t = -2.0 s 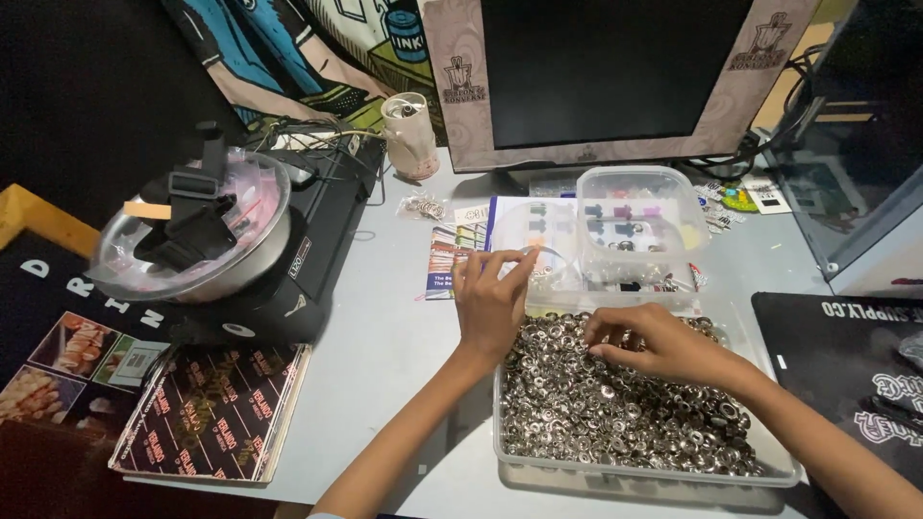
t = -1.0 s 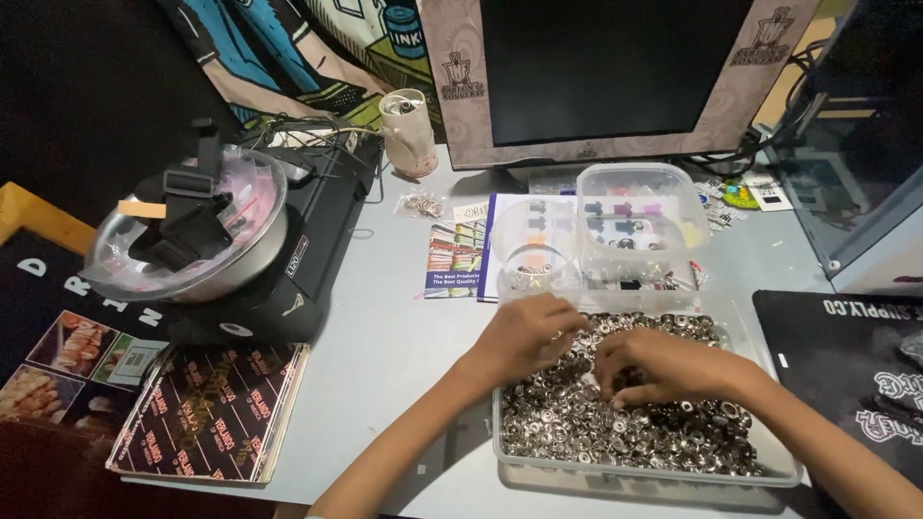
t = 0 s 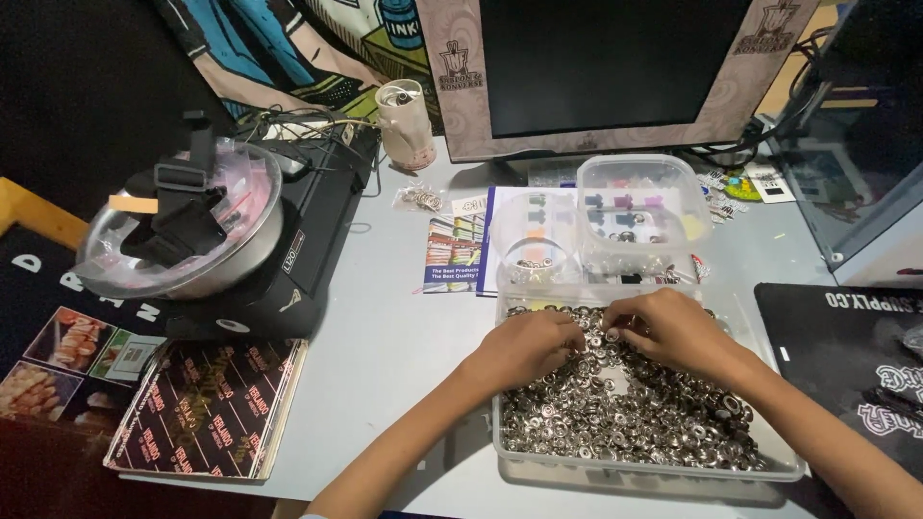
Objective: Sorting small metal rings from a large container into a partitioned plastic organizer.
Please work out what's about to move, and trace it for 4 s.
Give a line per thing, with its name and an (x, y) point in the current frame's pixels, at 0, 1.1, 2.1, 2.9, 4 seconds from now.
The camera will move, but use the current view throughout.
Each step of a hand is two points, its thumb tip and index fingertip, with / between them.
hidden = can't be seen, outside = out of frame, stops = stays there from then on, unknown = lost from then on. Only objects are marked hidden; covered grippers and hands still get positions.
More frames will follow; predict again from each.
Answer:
small silver metal ring: hidden hidden (590, 338) (593, 324) (656, 242)
left hand: (561, 356)/(574, 343) (564, 362)/(571, 345) (579, 347)/(582, 335) (585, 333)/(586, 325) (584, 347)/(570, 335)
right hand: (617, 337)/(604, 326) (607, 351)/(601, 339) (600, 338)/(594, 333) (603, 326)/(598, 322) (673, 246)/(665, 233)

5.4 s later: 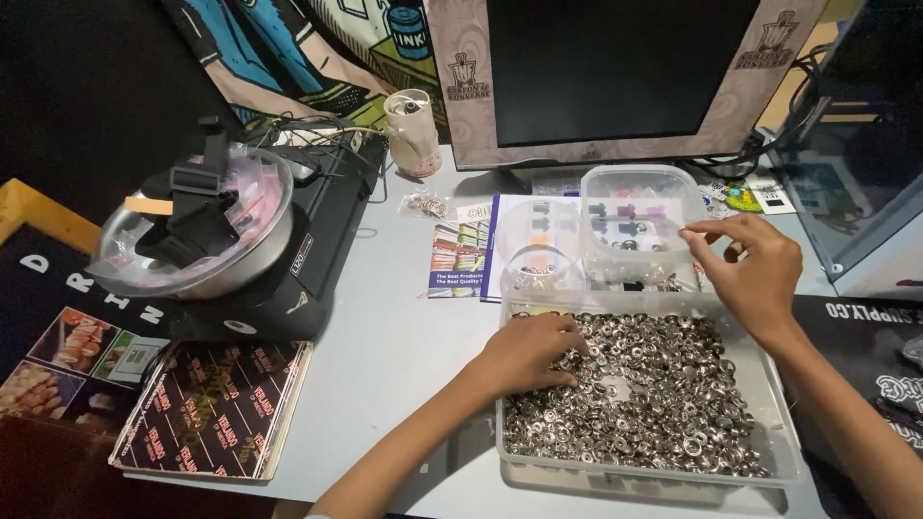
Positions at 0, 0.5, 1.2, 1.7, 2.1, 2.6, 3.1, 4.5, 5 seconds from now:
left hand: (574, 388)/(583, 355) (563, 360)/(584, 361) (573, 358)/(587, 348) (578, 332)/(581, 324) (580, 328)/(582, 318) (583, 325)/(588, 311) (584, 330)/(582, 317) (563, 366)/(580, 354) (569, 356)/(582, 340)
right hand: (686, 230)/(692, 225) (650, 322)/(658, 334) (608, 355)/(606, 355) (592, 330)/(586, 327) (597, 325)/(593, 319) (597, 327)/(589, 312) (597, 329)/(590, 314) (613, 375)/(614, 371) (620, 366)/(620, 354)

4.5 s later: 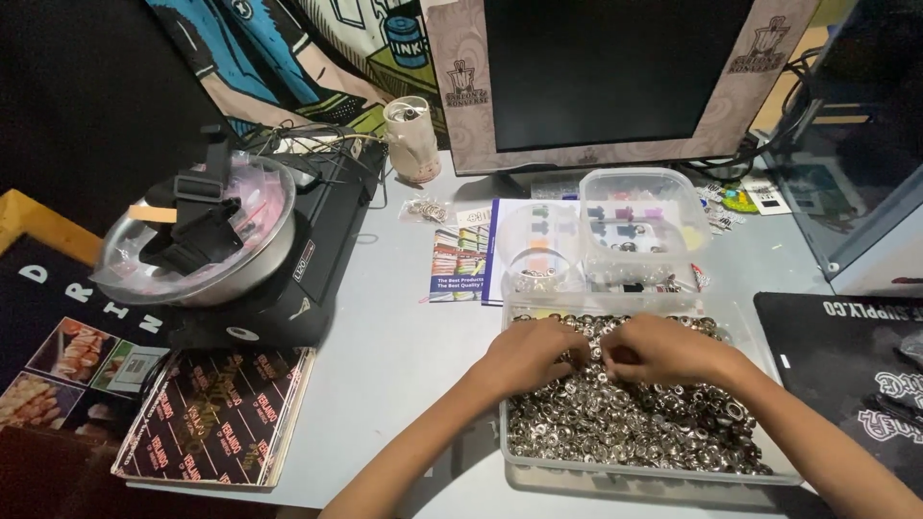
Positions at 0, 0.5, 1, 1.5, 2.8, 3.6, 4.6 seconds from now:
left hand: (565, 368)/(582, 356) (571, 358)/(584, 342) (582, 347)/(590, 326) (587, 322)/(585, 311) (572, 336)/(580, 328) (579, 338)/(583, 329) (535, 277)/(530, 268)
right hand: (615, 376)/(616, 372) (621, 367)/(621, 355) (605, 337)/(600, 335) (598, 325)/(589, 317) (614, 373)/(606, 355) (596, 336)/(587, 334) (590, 355)/(577, 344)

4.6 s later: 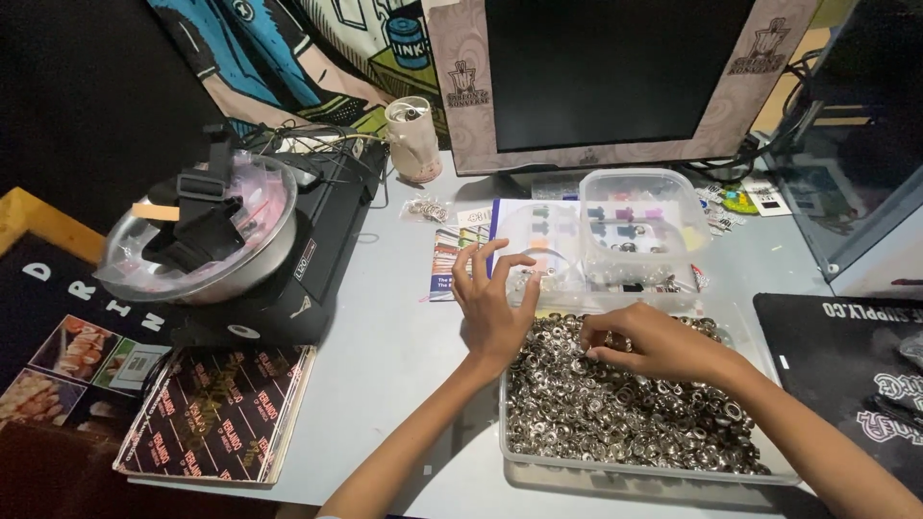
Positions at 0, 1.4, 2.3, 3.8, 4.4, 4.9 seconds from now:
small silver metal ring: hidden hidden hidden (597, 337) (636, 254) hidden
left hand: (535, 277)/(530, 268) (555, 346)/(562, 340) (556, 349)/(566, 340) (566, 346)/(580, 340) (568, 346)/(576, 339) (568, 345)/(572, 339)
right hand: (589, 355)/(576, 344) (605, 344)/(591, 329) (631, 350)/(622, 340) (604, 344)/(598, 333) (639, 265)/(636, 252) (653, 261)/(647, 233)

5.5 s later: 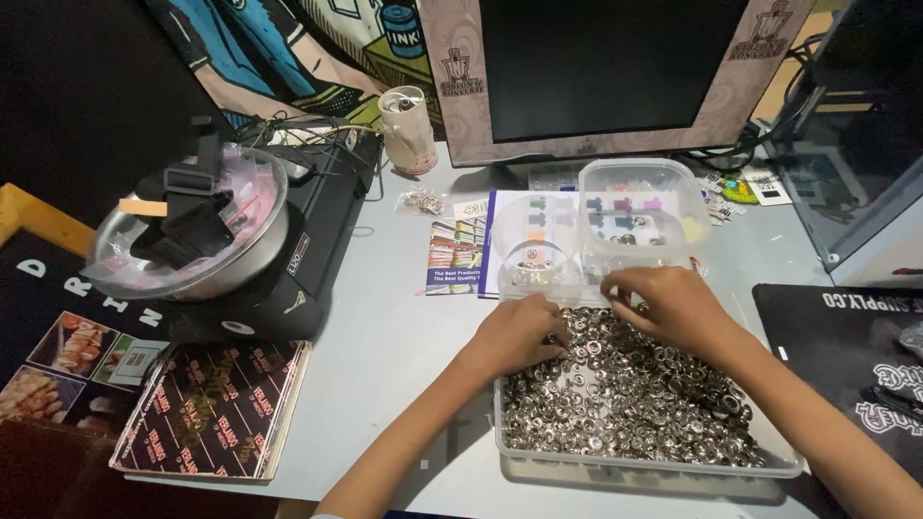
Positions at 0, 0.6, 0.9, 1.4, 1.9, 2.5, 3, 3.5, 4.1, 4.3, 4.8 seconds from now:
small silver metal ring: hidden hidden hidden (586, 330) (588, 321) (648, 244) hidden hidden hidden hidden hidden
left hand: (558, 354)/(558, 348) (556, 348)/(556, 345) (556, 346)/(554, 343) (575, 335)/(579, 318) (577, 331)/(582, 318) (569, 342)/(572, 329) (570, 351)/(579, 345) (571, 362)/(578, 356) (575, 344)/(576, 343) (574, 343)/(573, 335) (577, 341)/(580, 331)
right hand: (614, 302)/(601, 290) (605, 336)/(648, 336) (609, 345)/(620, 339) (597, 330)/(578, 309) (597, 317)/(589, 309) (660, 254)/(649, 246) (671, 265)/(651, 251) (615, 305)/(595, 302) (611, 339)/(592, 326) (601, 342)/(586, 329) (593, 343)/(578, 335)

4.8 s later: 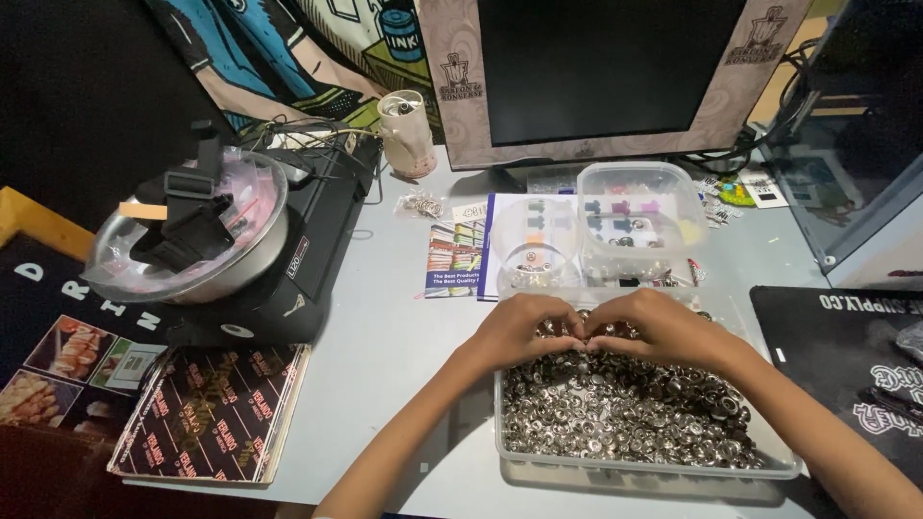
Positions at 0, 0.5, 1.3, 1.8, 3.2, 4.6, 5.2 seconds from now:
large clear plastic tub of metal rings: (639, 383) (639, 383) (639, 383) (639, 383) (639, 383) (634, 395) (630, 407)
left hand: (576, 344)/(579, 334) (577, 352)/(576, 339) (576, 346)/(579, 331) (574, 342)/(576, 334) (571, 357)/(576, 330) (553, 369)/(554, 379) (568, 390)/(563, 386)
right hand: (592, 345)/(577, 337) (612, 349)/(599, 342) (601, 348)/(580, 335) (587, 333)/(577, 327) (665, 336)/(659, 345) (669, 288)/(655, 290) (661, 311)/(652, 302)

